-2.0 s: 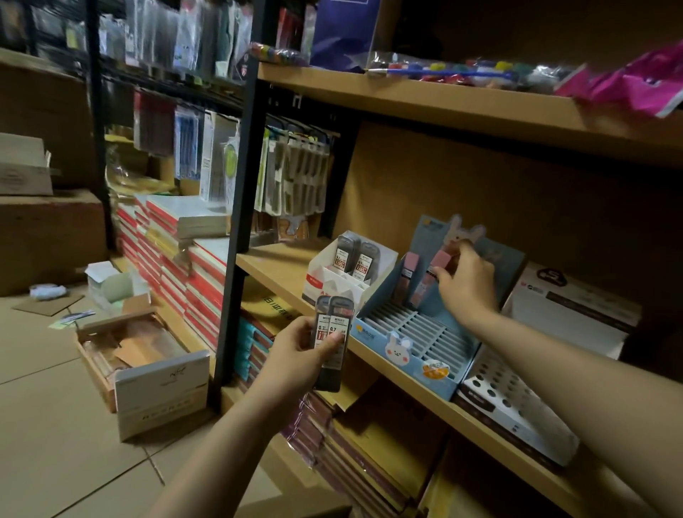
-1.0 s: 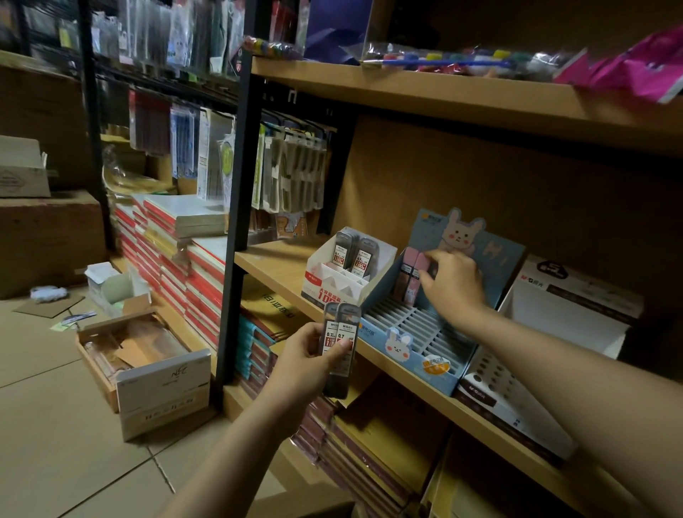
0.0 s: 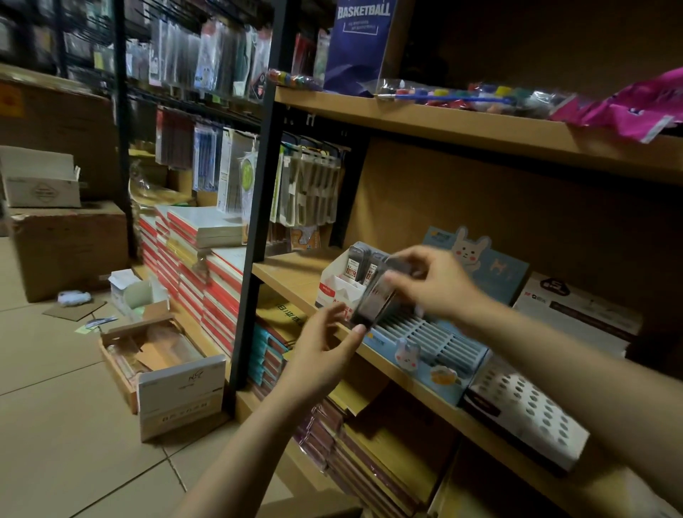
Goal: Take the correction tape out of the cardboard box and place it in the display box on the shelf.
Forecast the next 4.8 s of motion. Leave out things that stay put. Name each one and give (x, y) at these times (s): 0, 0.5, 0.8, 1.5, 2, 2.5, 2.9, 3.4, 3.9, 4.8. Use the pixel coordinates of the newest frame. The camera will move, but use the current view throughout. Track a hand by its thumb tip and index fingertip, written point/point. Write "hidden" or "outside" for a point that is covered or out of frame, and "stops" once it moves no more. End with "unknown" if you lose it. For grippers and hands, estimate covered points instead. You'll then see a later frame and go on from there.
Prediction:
pair of black labeled cases: (380, 292) (386, 256) (380, 262) (371, 271) stops
left hand: (360, 327)/(352, 302) (359, 315)/(357, 273) (353, 322)/(356, 281) (349, 340)/(347, 285) outside outside outside outside outside outside
right hand: (385, 274)/(383, 261) (391, 235)/(398, 232) (381, 243)/(388, 237) (391, 262)/(389, 249) outside outside outside outside outside outside

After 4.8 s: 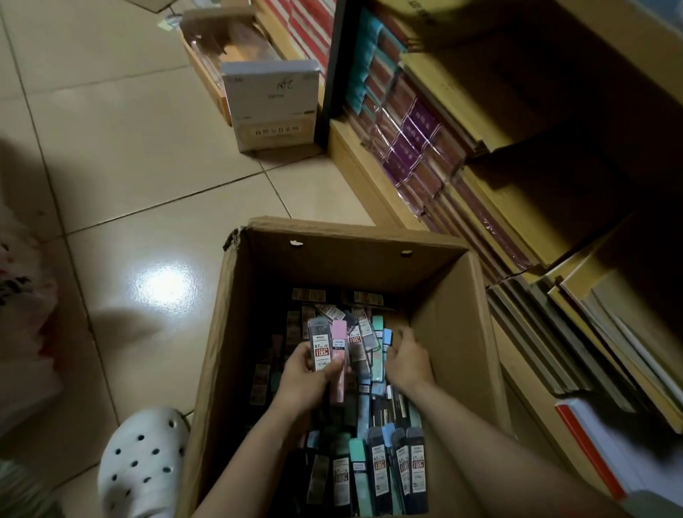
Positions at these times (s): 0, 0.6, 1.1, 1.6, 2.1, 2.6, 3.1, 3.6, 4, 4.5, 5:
black labeled case: (320, 347) (318, 353) (495, 95) hidden outside outside outside outside outside outside outside
pink slim case: (338, 358) (337, 362) (495, 154) outside outside outside outside outside outside outside outside
blue slim case: (387, 344) (394, 343) (621, 227) hidden outside outside outside outside stops
left hand: (341, 358)/(334, 348) (339, 365)/(330, 352) (512, 163)/(500, 114) outside outside outside outside outside outside outside outside
right hand: (391, 348)/(398, 326) (397, 341)/(401, 324) (681, 183)/outside unknown

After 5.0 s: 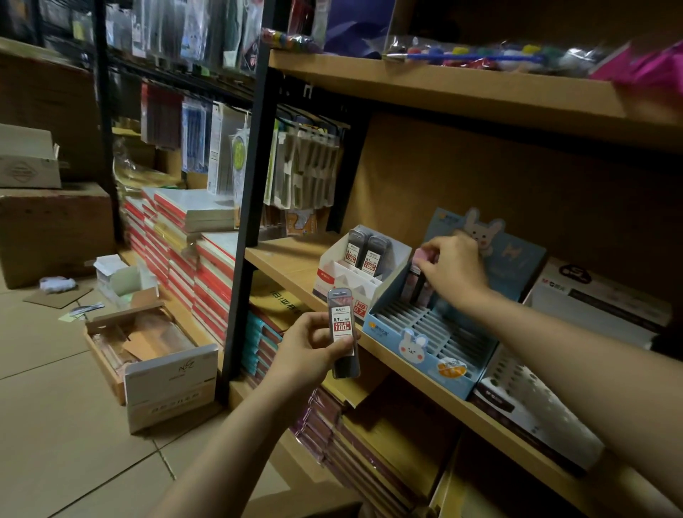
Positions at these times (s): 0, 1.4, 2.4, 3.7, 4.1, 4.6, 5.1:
black labeled case: (343, 328) (376, 247) (370, 258) stops
left hand: (350, 339)/(339, 315) (359, 310)/(363, 270) (314, 503)/(314, 480) outside outside outside outside
right hand: (421, 252)/(424, 244) (377, 231)/(381, 218) (348, 471)/(340, 468) outside outside outside outside

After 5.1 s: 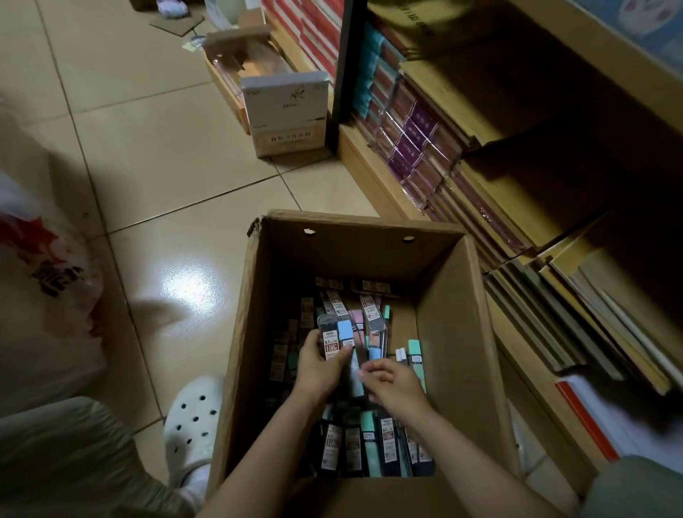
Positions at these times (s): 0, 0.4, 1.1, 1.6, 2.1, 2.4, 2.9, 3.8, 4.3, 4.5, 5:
black labeled case: (330, 339) (314, 337) (341, 304) (497, 74) outside outside outside outside outside outside outside
blue slim case: (350, 355) (333, 346) (363, 330) (526, 139) outside outside outside outside outside outside outside
pink slim case: (357, 320) (356, 325) (393, 326) (659, 148) outside outside outside outside stops
left hand: (347, 347)/(340, 336) (333, 338)/(323, 328) (360, 317)/(350, 297) (538, 118)/outside outside outside outside outside outside outside outside
right hand: (358, 373)/(360, 369) (351, 332)/(361, 325) (383, 330)/(395, 278) (615, 139)/outside unknown

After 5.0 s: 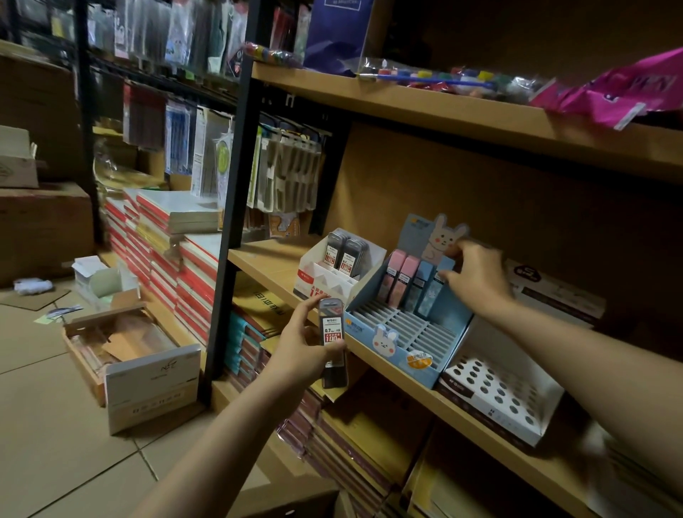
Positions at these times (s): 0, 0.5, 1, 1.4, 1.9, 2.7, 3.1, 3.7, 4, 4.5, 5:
black labeled case: (333, 335) (335, 336) (334, 317) (377, 241) (372, 263) (365, 258) stops
left hand: (342, 341)/(327, 292) (343, 340)/(329, 310) (333, 314)/(332, 294) (347, 316)/(333, 272) (349, 320)/(339, 277) outside outside outside outside outside outside
right hand: (439, 272)/(445, 254) (444, 275)/(442, 270) (332, 289)/(335, 271) (381, 215)/(382, 207) (368, 244)/(374, 242) outside outside outside outside outside outside

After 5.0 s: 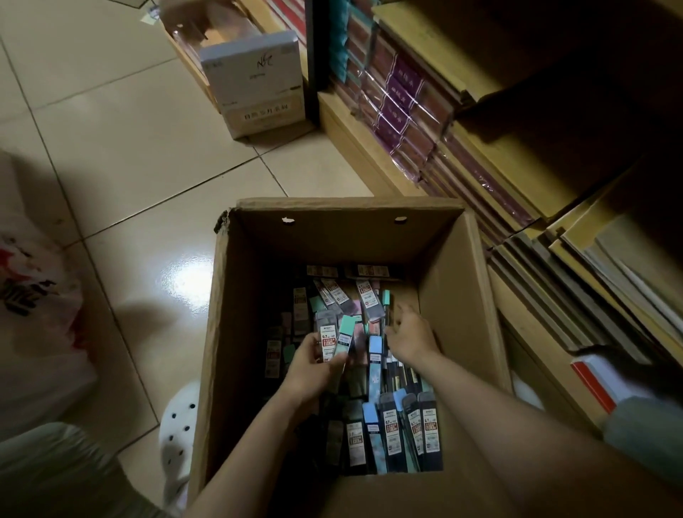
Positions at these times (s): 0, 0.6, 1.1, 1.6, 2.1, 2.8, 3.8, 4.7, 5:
black labeled case: (328, 337) (339, 312) (300, 326) (299, 338) (297, 327) (289, 298) outside outside outside
green slim case: (343, 345) (348, 324) (314, 340) (312, 349) (315, 334) (308, 304) hidden outside outside
green slim case: hidden hidden hidden hidden hidden (331, 283) hidden outside outside
large open cardboard box: (352, 361) (354, 357) (338, 346) (327, 338) (327, 338) (327, 338) (327, 338) hidden hidden
left hand: (344, 354)/(337, 337) (352, 331)/(350, 314) (322, 351)/(313, 330) (315, 359)/(304, 338) (321, 337)/(309, 328) (317, 307)/(308, 295) outside outside outside
right hand: (385, 328)/(396, 304) (472, 265)/(514, 231) (415, 247)/(423, 193) (381, 244)/(371, 212) (344, 307)/(353, 300) (332, 298)/(337, 296) unknown

